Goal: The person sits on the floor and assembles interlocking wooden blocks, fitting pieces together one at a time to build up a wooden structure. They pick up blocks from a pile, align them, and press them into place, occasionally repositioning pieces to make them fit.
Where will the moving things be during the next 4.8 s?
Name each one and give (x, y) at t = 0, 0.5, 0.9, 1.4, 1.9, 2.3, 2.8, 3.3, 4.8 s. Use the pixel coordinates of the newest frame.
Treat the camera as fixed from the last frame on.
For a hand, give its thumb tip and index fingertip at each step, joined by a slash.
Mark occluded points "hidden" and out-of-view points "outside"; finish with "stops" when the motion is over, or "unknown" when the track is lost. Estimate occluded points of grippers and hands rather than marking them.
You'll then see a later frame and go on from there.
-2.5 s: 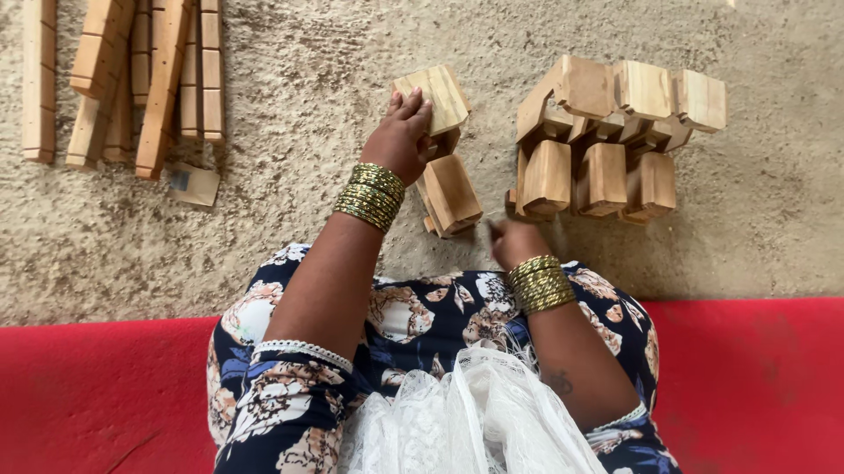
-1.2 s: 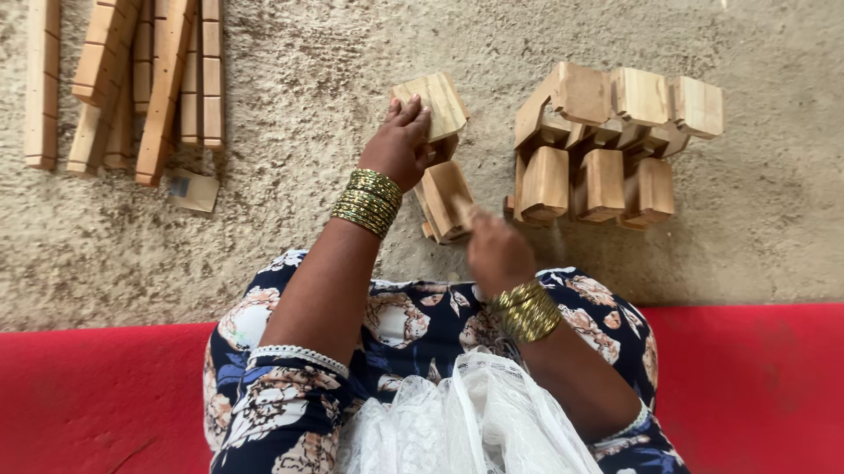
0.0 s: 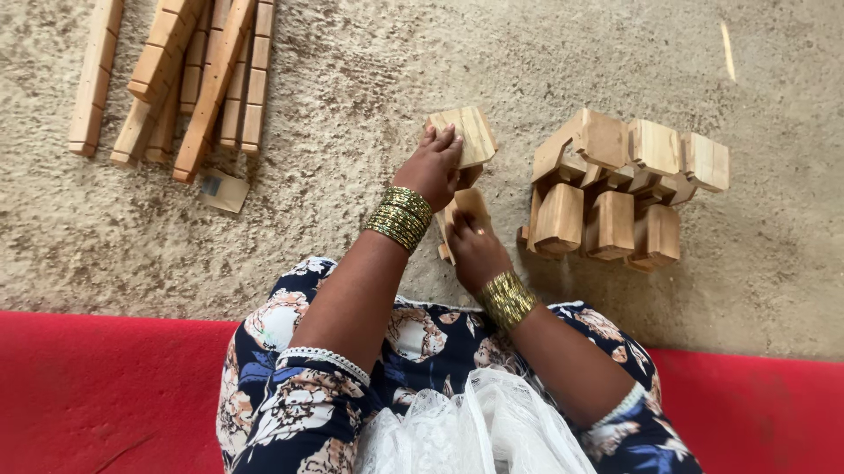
left hand: (458, 166)/(464, 135) (458, 181)/(465, 140) (451, 184)/(463, 142) (455, 173)/(465, 138) (452, 176)/(467, 139) (445, 174)/(465, 142) (449, 175)/(465, 142) stops
right hand: (462, 244)/(452, 225) (439, 222)/(438, 214) (431, 201)/(438, 194) (429, 212)/(432, 207) (462, 188)/(461, 187) (440, 186)/(434, 155) (459, 189)/(458, 181) (440, 206)/(438, 187) (456, 235)/(447, 214)

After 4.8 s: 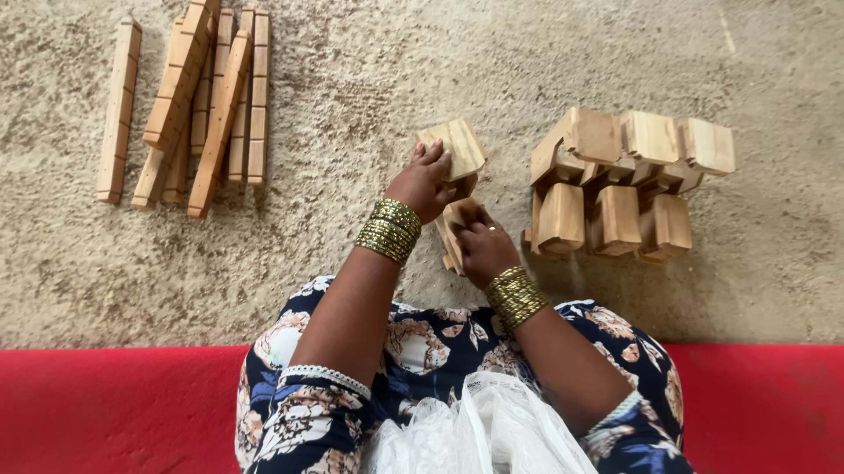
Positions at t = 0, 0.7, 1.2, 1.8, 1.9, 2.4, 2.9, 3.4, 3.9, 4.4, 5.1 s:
right hand: (462, 245)/(452, 225) (468, 212)/(459, 206) (436, 219)/(439, 203) (418, 231)/(420, 216) (432, 225)/(434, 215) (474, 264)/(462, 246) (459, 234)/(451, 215) (469, 260)/(465, 225) (475, 266)/(466, 241) (485, 261)/(479, 232) (498, 239)/(490, 235)

